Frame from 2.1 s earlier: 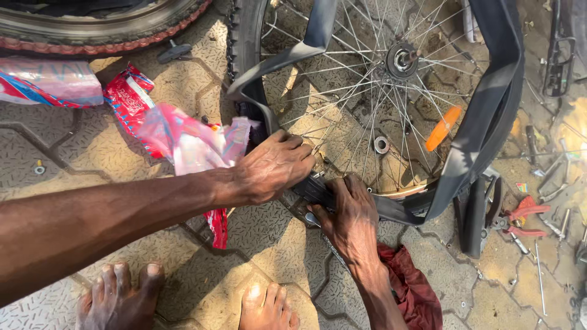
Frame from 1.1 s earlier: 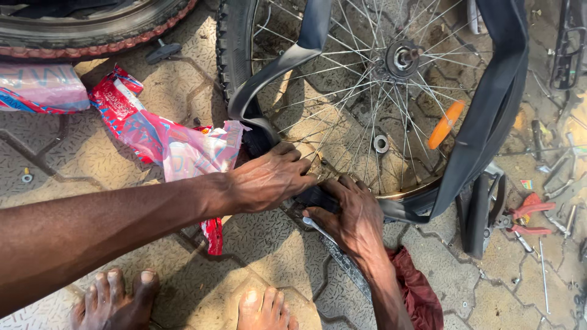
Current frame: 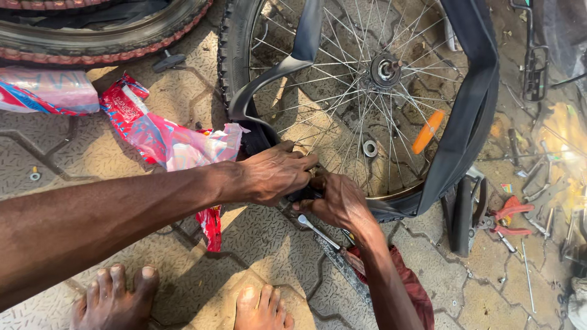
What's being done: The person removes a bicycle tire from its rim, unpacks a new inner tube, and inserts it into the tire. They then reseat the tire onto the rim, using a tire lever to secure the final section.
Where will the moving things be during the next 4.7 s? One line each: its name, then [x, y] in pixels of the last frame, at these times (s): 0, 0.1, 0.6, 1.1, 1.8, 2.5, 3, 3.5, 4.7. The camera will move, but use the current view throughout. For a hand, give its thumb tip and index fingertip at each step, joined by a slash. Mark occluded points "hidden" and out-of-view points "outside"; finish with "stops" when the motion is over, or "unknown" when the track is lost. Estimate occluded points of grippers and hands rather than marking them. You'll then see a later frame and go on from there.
left hand: [294, 191]/[294, 183] [293, 194]/[293, 184] [283, 198]/[291, 188] [295, 206]/[297, 189] [298, 185]/[299, 172] [291, 187]/[292, 175] [293, 181]/[297, 168] [276, 195]/[296, 166] [283, 193]/[301, 165]
right hand: [294, 210]/[307, 191] [295, 211]/[308, 190] [290, 212]/[305, 191] [297, 206]/[311, 192] [296, 203]/[312, 174] [288, 210]/[313, 165] [288, 200]/[304, 181] [283, 203]/[306, 179] [293, 199]/[304, 179]

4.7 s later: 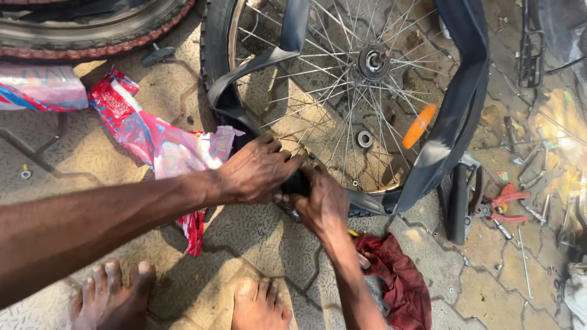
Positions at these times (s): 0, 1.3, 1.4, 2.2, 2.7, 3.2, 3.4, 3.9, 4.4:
spoked bicycle wheel with black tire: [350, 69] [355, 68] [353, 70] [360, 73] stops
black rubber inner tube: [457, 101] [457, 101] [456, 101] [472, 95] [476, 95] stops
small metal valve nut: hidden hidden hidden hidden hidden hidden [307, 149] [287, 159] hidden
left hand: [276, 189]/[293, 161] [284, 196]/[285, 169] [284, 192]/[282, 168] [256, 168]/[264, 156] [261, 169]/[282, 141] [267, 161]/[284, 141] [270, 158]/[281, 139] [262, 161]/[280, 141] [263, 163]/[284, 139]
right hand: [287, 194]/[298, 174] [296, 193]/[306, 179] [293, 194]/[305, 176] [291, 245]/[278, 226] [283, 249]/[282, 236] [305, 155]/[296, 147] [294, 160]/[286, 154] [289, 158]/[289, 155] [300, 138]/[297, 132]

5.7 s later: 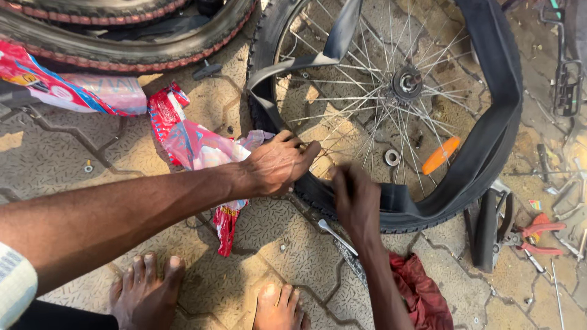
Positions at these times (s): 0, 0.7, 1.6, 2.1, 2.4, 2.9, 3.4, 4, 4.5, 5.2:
black rubber inner tube: [503, 110] [500, 115] [502, 110] [502, 109] [500, 109] [502, 111] [508, 110] [506, 114] [507, 127] [453, 145]
small metal valve nut: hidden [338, 173] [313, 167] hidden hidden hidden hidden hidden hidden hidden
left hand: [287, 176]/[306, 151] [289, 181]/[308, 152] [288, 178]/[307, 154] [291, 178]/[307, 155] [287, 179]/[309, 151] [288, 179]/[308, 151] [288, 180]/[311, 147] [286, 177]/[312, 140] [284, 164]/[297, 131] [295, 169]/[302, 149]
right hand: [331, 175]/[331, 172] [344, 178]/[346, 168] [317, 173]/[315, 171] [311, 170]/[309, 166] [314, 172]/[315, 174] [310, 167]/[309, 163] [312, 168]/[311, 159] [309, 159]/[307, 162] [463, 160]/[478, 159] [543, 187]/[517, 180]

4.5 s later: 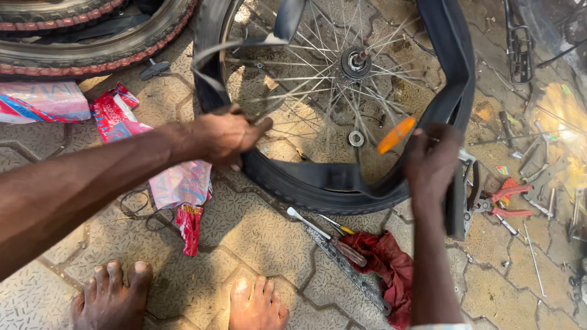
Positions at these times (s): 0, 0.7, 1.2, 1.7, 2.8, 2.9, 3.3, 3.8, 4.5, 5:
black rubber inner tube: [451, 96] [410, 121] [414, 113] [412, 115] [413, 119] [412, 116] [413, 118] [412, 115] [377, 101] [425, 67]
left hand: [250, 157]/[259, 124] [260, 161]/[265, 141] [279, 163]/[277, 156] [277, 150]/[272, 143] [258, 180]/[287, 148] [262, 172]/[280, 156] [270, 176]/[274, 172] [271, 175]/[274, 169] [268, 159]/[271, 150] [266, 156]/[270, 147]
right hand: [419, 133]/[433, 131] [498, 152]/[475, 149] [355, 174]/[335, 157] [346, 165]/[346, 162] [308, 221]/[316, 186] [303, 218]/[309, 181] [306, 220]/[306, 189] [310, 214]/[305, 197] [381, 107]/[386, 112] [554, 132]/[550, 128]

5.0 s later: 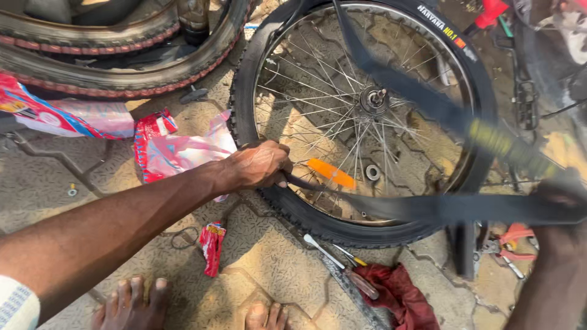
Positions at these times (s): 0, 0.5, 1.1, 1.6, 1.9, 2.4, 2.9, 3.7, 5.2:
black rubber inner tube: [440, 110] [442, 123] [441, 124] [445, 125] [447, 128] [441, 135] [440, 135] [438, 134] [455, 135]
left hand: [284, 183]/[288, 174] [287, 183]/[290, 154] [289, 184]/[290, 169] [285, 185]/[289, 171] [283, 185]/[288, 171] [283, 196]/[294, 182] [271, 192]/[297, 172] [283, 188]/[283, 185] [294, 199]/[295, 191]
right hand: [568, 179]/[564, 174] [347, 193]/[330, 195] [463, 197]/[501, 201] [516, 220]/[514, 207] [487, 199]/[536, 180] [362, 225]/[338, 206] [318, 251]/[326, 212] [319, 249]/[328, 237] [474, 223]/[483, 225]

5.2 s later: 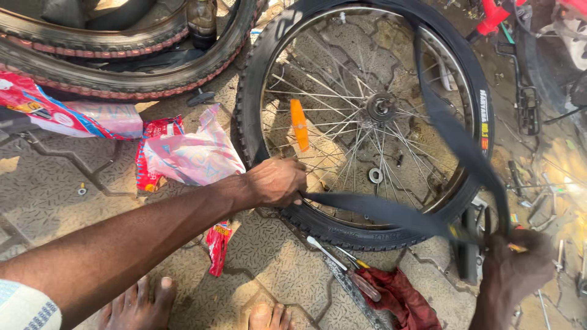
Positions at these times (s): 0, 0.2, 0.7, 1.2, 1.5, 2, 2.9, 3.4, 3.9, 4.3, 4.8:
black rubber inner tube: [459, 142] [465, 138] [463, 141] [456, 161] [467, 133] [453, 161] [446, 167] [445, 169] [427, 174] [480, 154] [456, 198]
left hand: [299, 203]/[300, 195] [301, 203]/[300, 191] [301, 203]/[300, 191] [299, 207]/[297, 193] [298, 206]/[295, 193] [297, 204]/[294, 191] [275, 217]/[290, 196] [279, 207]/[303, 187] [277, 165]/[288, 155] [311, 206]/[305, 194] [311, 207]/[319, 196]
right hand: [477, 230]/[485, 232] [469, 220]/[507, 221] [474, 227]/[475, 226] [482, 210]/[488, 211] [499, 210]/[510, 219] [369, 224]/[354, 209] [333, 254]/[327, 218] [336, 254]/[334, 239] [391, 215]/[404, 199] [450, 211]/[469, 198] [379, 220]/[382, 192]

